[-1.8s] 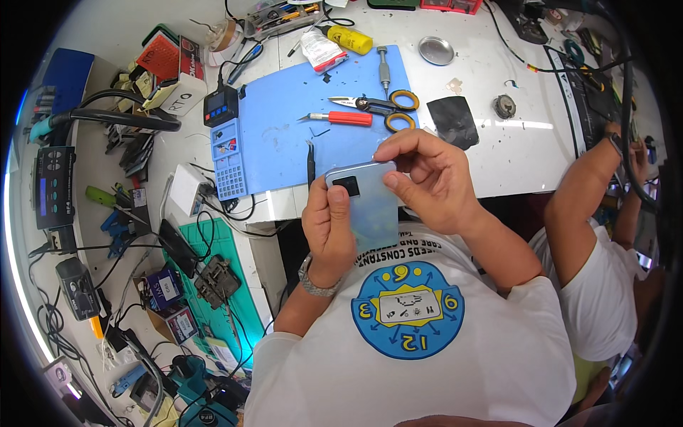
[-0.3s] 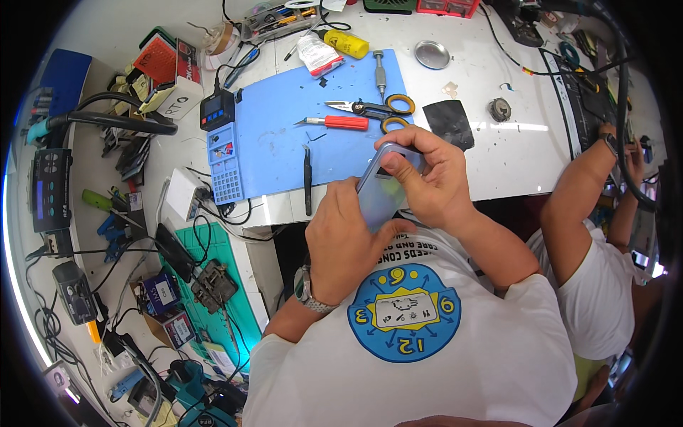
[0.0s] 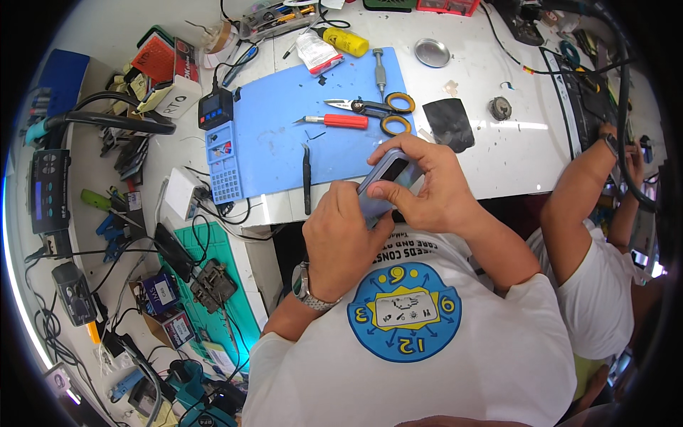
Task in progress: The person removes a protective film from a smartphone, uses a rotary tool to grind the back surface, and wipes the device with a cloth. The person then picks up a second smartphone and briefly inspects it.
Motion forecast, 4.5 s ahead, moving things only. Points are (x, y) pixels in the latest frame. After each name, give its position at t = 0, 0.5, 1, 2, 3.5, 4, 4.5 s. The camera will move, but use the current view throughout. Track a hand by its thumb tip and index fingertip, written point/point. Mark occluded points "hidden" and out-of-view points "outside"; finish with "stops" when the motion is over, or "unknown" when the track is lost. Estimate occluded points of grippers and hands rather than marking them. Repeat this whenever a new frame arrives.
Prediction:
smartphone body: (384, 188) (383, 184) (385, 185) (329, 182) (339, 204) (358, 212) (357, 214)
blue and grey phone back cover: (386, 189) (386, 186) (388, 189) (329, 182) (339, 206) (358, 215) (357, 216)
left hand: (387, 215)/(358, 193) (378, 205)/(363, 196) (376, 202)/(367, 192) (266, 181)/(299, 151) (330, 198)/(321, 178) (315, 194)/(344, 180) (324, 189)/(341, 176)
right hand: (371, 186)/(378, 164) (378, 196)/(388, 174) (394, 171)/(394, 165) (367, 181)/(384, 192) (344, 199)/(343, 167) (359, 171)/(361, 159) (363, 179)/(362, 172)

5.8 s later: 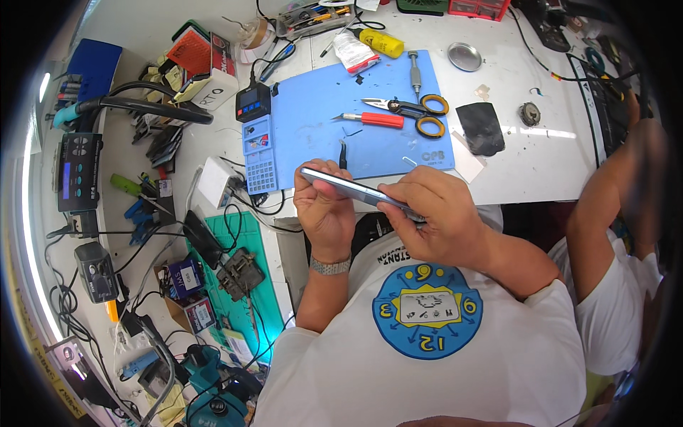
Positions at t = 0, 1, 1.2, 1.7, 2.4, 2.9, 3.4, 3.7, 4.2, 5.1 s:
smartphone body: (361, 192) (398, 183) (396, 191) (343, 166) (348, 183) (347, 182) (350, 182) (356, 185) (329, 165) (303, 142)
blue and grey phone back cover: (360, 196) (399, 183) (398, 191) (344, 166) (349, 183) (348, 181) (350, 181) (357, 183) (392, 154) (415, 117)
left hand: (322, 189)/(319, 172) (412, 197)/(395, 169) (409, 196)/(393, 169) (345, 164)/(328, 140) (320, 177)/(324, 153) (282, 196)/(322, 142) (275, 223)/(317, 138) (289, 230)/(322, 141) (268, 167)/(305, 127) (297, 129)/(272, 107)
right hand: (391, 207)/(387, 192) (390, 153)/(392, 117) (394, 158)/(395, 124) (381, 184)/(376, 160) (371, 191)/(376, 175) (372, 192)/(377, 167) (367, 199)/(381, 164) (366, 205)/(384, 171) (408, 170)/(418, 146) (435, 149)/(431, 140)

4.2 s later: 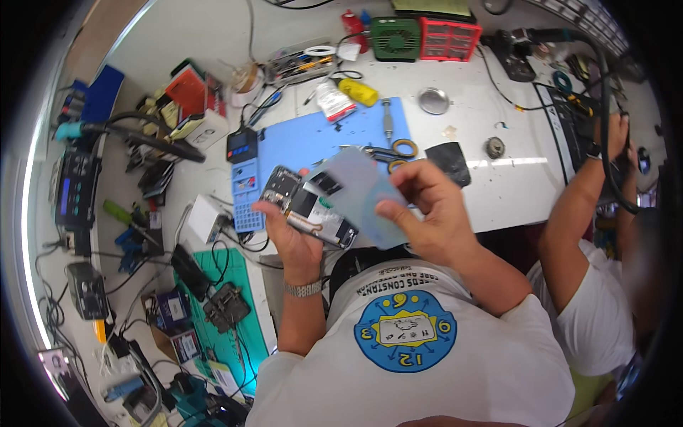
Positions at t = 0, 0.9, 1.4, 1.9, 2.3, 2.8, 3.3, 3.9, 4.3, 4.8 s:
smartphone body: (308, 208) (285, 186) stops
blue and grey phone back cover: (363, 196) (383, 162) (383, 161) (371, 171) (395, 191) (370, 202) (376, 207) (373, 202) (350, 179) (330, 176)
left hand: (254, 209)/(287, 173) (280, 174)/(257, 153) (285, 172)/(257, 155) (375, 219)/(364, 163) (393, 207)/(362, 162) (386, 211)/(358, 172) (400, 227)/(362, 175) (392, 229)/(360, 186) (358, 204)/(337, 181) (327, 200)/(302, 181)
right hand: (377, 210)/(385, 187) (401, 189)/(397, 181) (399, 187)/(396, 186) (370, 212)/(367, 203) (623, 79)/(598, 49) unknown

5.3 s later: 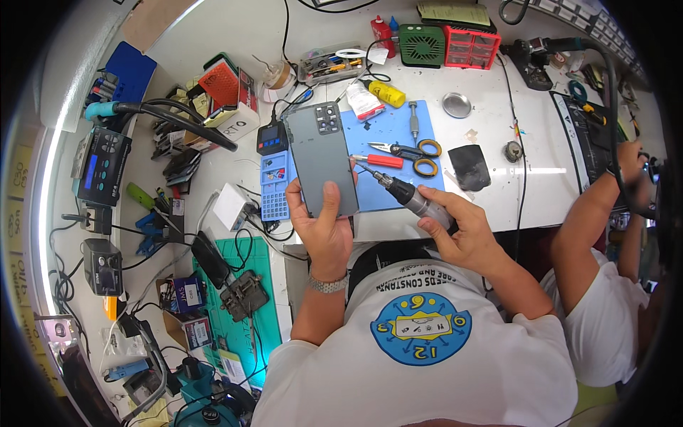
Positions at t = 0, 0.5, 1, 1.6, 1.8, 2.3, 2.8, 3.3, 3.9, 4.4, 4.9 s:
blue and grey phone back cover: (321, 160) (319, 163) (327, 164) (331, 169) (334, 170) (336, 177) (339, 178) (360, 183) (354, 208) (356, 213) (356, 213)
grey corded rotary tool: (420, 204) (413, 212) (416, 211) (418, 213) (419, 214) (426, 211) (428, 208) (430, 194) (416, 216) stops
left hand: (332, 183)/(312, 171) (332, 186)/(310, 177) (337, 187)/(315, 176) (338, 190)/(318, 177) (339, 191)/(320, 177) (339, 197)/(320, 181) (341, 200)/(318, 186) (362, 212)/(349, 185) (341, 196)/(335, 175) (346, 201)/(340, 181) (348, 203)/(342, 183)
right hand: (422, 223)/(422, 191) (415, 229)/(413, 201) (419, 228)/(417, 200) (422, 230)/(420, 204) (424, 231)/(423, 204) (429, 229)/(428, 203) (432, 227)/(432, 200) (431, 214)/(432, 187) (423, 231)/(420, 205) stops

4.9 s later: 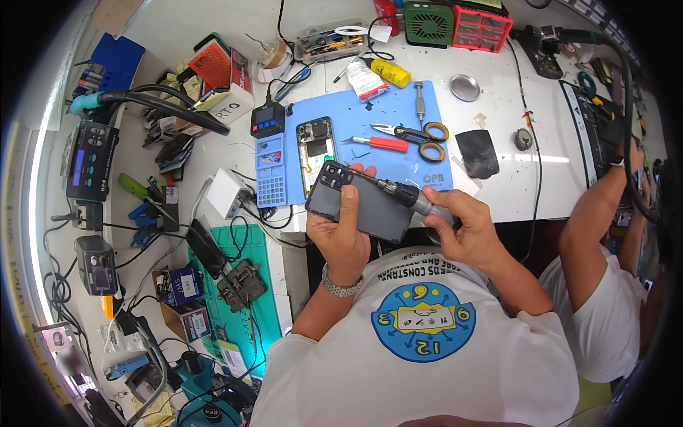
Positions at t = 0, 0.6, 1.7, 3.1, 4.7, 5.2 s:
blue and grey phone back cover: (359, 201) (364, 204) (376, 213) (376, 213) (355, 231) (358, 234)
grey corded rotary tool: (423, 203) (426, 203) (430, 203) (427, 203) (444, 204) (447, 202)
left hand: (350, 190)/(343, 168) (357, 191)/(347, 168) (366, 194)/(346, 163) (366, 194)/(348, 163) (376, 192)/(379, 188) (383, 194)/(385, 194)
right hand: (431, 219)/(428, 192) (432, 218)/(428, 190) (435, 220)/(434, 193) (432, 219)/(430, 191) (452, 218)/(445, 191) (456, 215)/(448, 188)

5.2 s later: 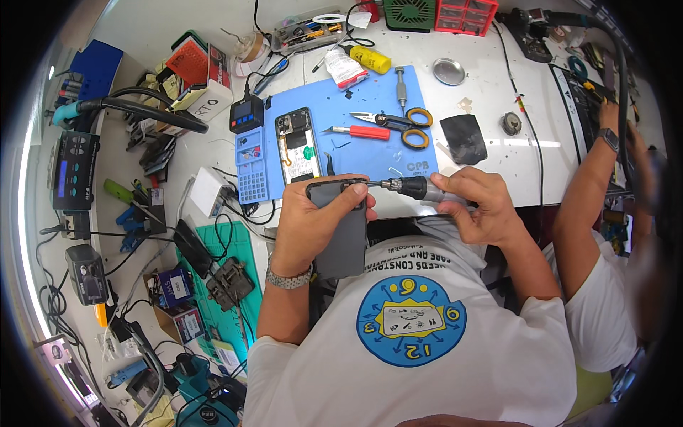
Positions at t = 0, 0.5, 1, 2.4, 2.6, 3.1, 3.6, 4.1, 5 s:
blue and grey phone back cover: (339, 227) (339, 233) (341, 235) (344, 239) (348, 241) (350, 239) (353, 239) (354, 239) (383, 250)
grey corded rotary tool: (432, 190) (433, 192) (430, 190) (436, 194) (435, 196) (431, 194) (428, 195) (427, 196) (414, 187)
left hand: (364, 185)/(367, 184) (367, 193)/(371, 194) (367, 193)/(371, 193) (373, 206)/(373, 204) (380, 210)/(379, 212) (381, 207)/(382, 208) (383, 207)/(383, 208) (385, 210)/(385, 212) (418, 239)/(420, 232)
right hand: (442, 203)/(432, 176) (444, 204)/(432, 179) (443, 202)/(429, 177) (449, 203)/(434, 183) (452, 202)/(433, 186) (445, 203)/(430, 184) (442, 204)/(426, 182) (440, 206)/(425, 184) (433, 201)/(419, 179)

